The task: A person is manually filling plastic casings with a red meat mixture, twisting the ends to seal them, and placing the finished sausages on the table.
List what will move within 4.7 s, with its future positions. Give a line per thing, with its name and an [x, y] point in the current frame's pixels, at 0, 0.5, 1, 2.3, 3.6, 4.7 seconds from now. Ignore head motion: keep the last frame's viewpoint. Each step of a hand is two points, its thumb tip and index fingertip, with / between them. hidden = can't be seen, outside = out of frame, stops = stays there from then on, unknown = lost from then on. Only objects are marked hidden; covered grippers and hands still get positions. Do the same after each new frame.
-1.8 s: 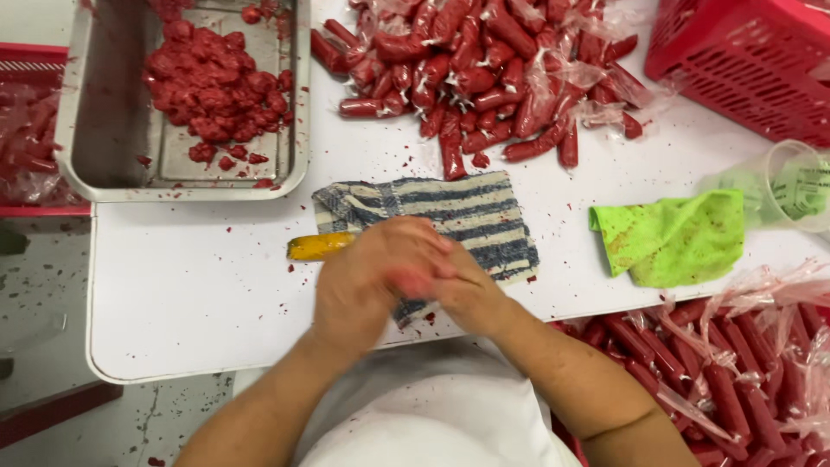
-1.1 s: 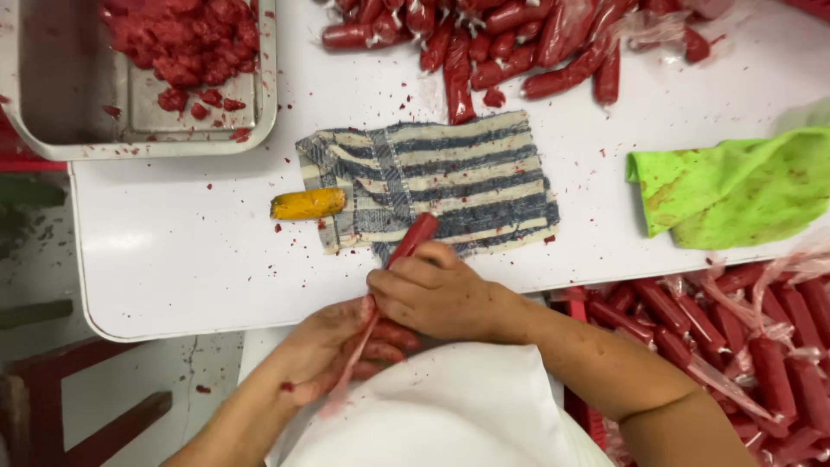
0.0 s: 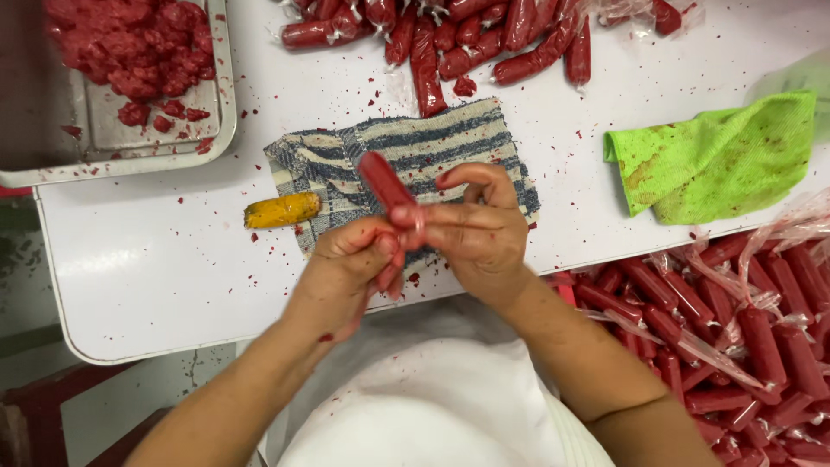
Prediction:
yellow-handled tool: [283, 210] [283, 210] [283, 210] [283, 210] [283, 210] [404, 238]
red sausage in plastic casing: [388, 189] [411, 237] [432, 236] hidden hidden hidden
red sausage in plastic casing: hidden hidden hidden [514, 9] [415, 221] [425, 208]
left hand: [401, 245]/[405, 259] [413, 258]/[400, 211] [452, 260]/[428, 242] [549, 93]/[534, 67] [426, 187]/[441, 199] [382, 272]/[396, 242]
right hand: [415, 243]/[410, 246] [425, 236]/[418, 248] [432, 249]/[435, 238] unknown

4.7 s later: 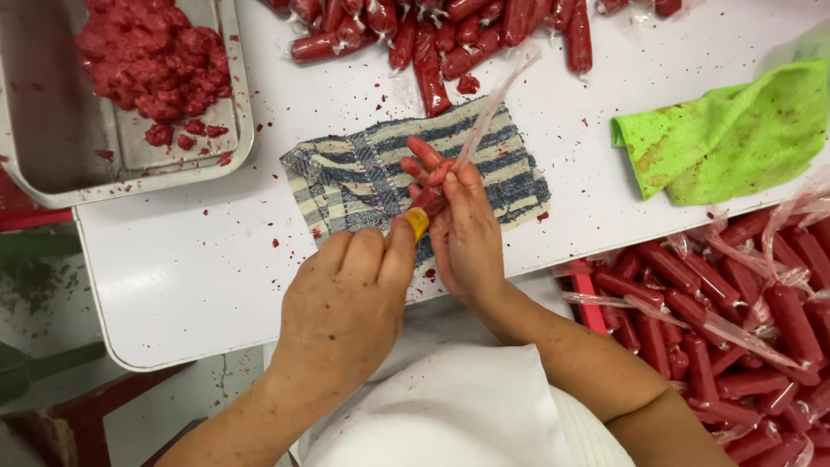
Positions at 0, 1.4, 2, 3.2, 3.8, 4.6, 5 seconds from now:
yellow-handled tool: [412, 226] [282, 178] stops
red sausage in plastic casing: [432, 197] [439, 206] [404, 251] [416, 239] [423, 215] [500, 213] hidden
left hand: [393, 261]/[405, 230] [431, 178]/[455, 172] [372, 304]/[408, 333] [393, 269]/[395, 284] [454, 281]/[424, 251] [393, 153]/[426, 156] [458, 208]/[464, 166]
right hand: [448, 179]/[438, 192] [425, 219]/[416, 217] [392, 297]/[389, 299] [412, 281]/[402, 278] [430, 234]/[427, 227] [487, 164]/[472, 194] unknown

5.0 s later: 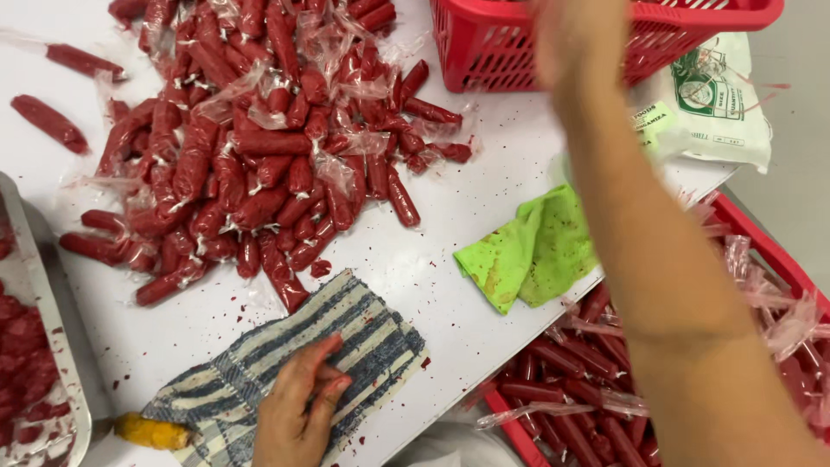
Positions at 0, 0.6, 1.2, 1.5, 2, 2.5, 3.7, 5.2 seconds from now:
red sausage in plastic casing: hidden [385, 111] [313, 409] [235, 451] outside outside outside [454, 65]
left hand: [343, 388]/[337, 347] [343, 379]/[352, 361] [176, 421]/[218, 314] [162, 433]/[225, 424] outside outside outside [279, 402]/[250, 350]

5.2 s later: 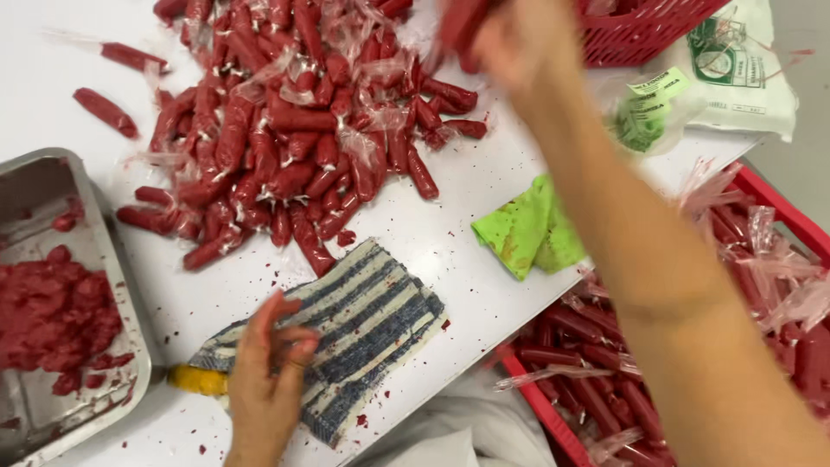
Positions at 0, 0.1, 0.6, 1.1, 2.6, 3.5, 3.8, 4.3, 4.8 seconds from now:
red sausage in plastic casing: [420, 173] [420, 173] [419, 163] [376, 341] [316, 456] outside outside [235, 420] [320, 393]
left hand: [308, 344]/[283, 296] [331, 354]/[312, 309] [344, 345]/[350, 329] [367, 315]/[354, 280] outside outside outside [204, 463]/[207, 408] outside/[274, 433]
right hand: [479, 9]/[448, 22] [486, 8]/[469, 15] [421, 189]/[420, 169] [387, 380]/[385, 318] [325, 435]/[355, 432] [230, 349]/[172, 335] outside [263, 423]/[248, 435] [332, 379]/[333, 388]

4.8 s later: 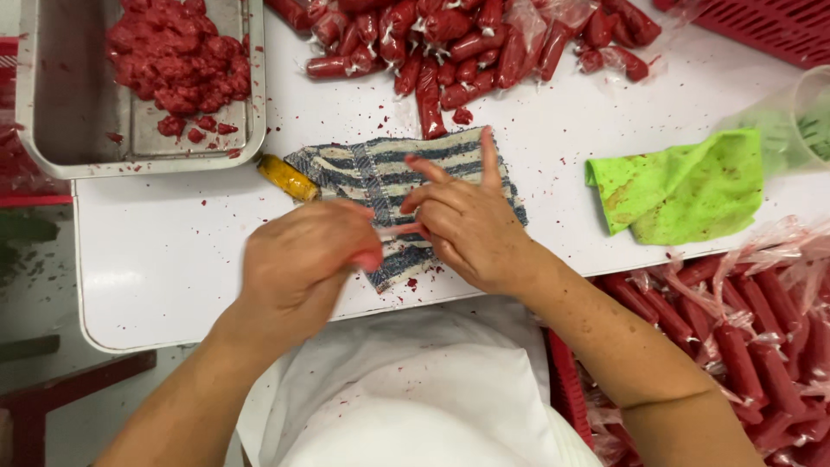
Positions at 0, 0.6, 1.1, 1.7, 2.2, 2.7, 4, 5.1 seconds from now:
red sausage in plastic casing: [425, 230] [410, 253] [399, 317] [411, 229] [418, 248] [433, 216] hidden hidden
red sausage in plastic casing: [625, 62] [625, 62] [625, 62] [625, 62] [625, 62] [625, 62] [623, 47] [477, 247]
left hand: [360, 259]/[382, 238] [393, 327]/[396, 334] [409, 298]/[413, 300] [407, 261]/[412, 280] [436, 296]/[421, 243] [437, 264]/[417, 224] [435, 225]/[446, 212] [486, 207]/[485, 199]
right hand: [430, 228]/[421, 240] [401, 307]/[396, 308] [439, 296]/[439, 301] [421, 266]/[423, 267] [433, 255]/[419, 263] [423, 228]/[441, 202] [634, 41]/[613, 17] [496, 281]/[504, 198]

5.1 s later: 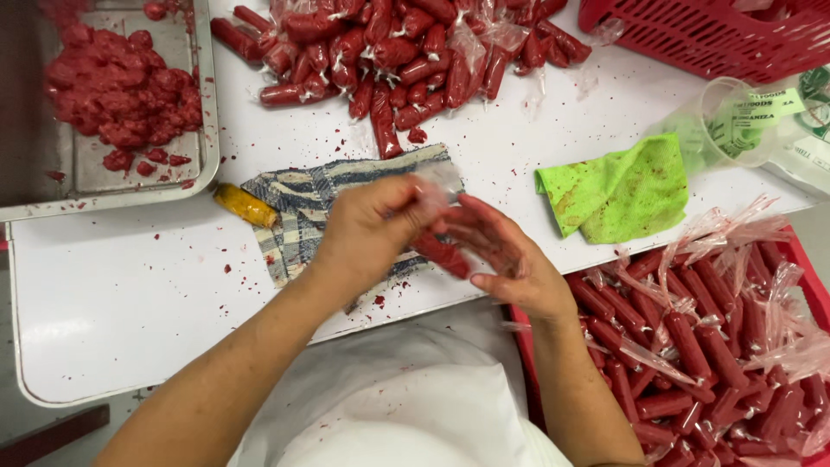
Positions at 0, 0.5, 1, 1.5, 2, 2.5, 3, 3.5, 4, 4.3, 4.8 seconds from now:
red sausage in plastic casing: [441, 253] [413, 226] [390, 240] [366, 242] [334, 231] [319, 265] [280, 314] [79, 429] [267, 238] [309, 242] [371, 268]
left hand: [445, 213]/[444, 206] [417, 173]/[437, 178] [427, 203]/[423, 219] [280, 146]/[285, 99] [364, 236]/[367, 223] [355, 277]/[349, 280] [319, 347]/[329, 317] [180, 419]/[213, 406] [297, 300]/[296, 249] [307, 223]/[333, 258] [275, 283]/[325, 284]
right hand: [461, 283]/[462, 205] [422, 226]/[398, 240] [408, 231]/[410, 253] [386, 206]/[369, 200] [415, 239]/[414, 192] [368, 252]/[351, 238] [315, 275]/[332, 284] [303, 81]/[280, 69] [305, 247]/[326, 279] [344, 277]/[353, 293] [367, 278]/[370, 286]

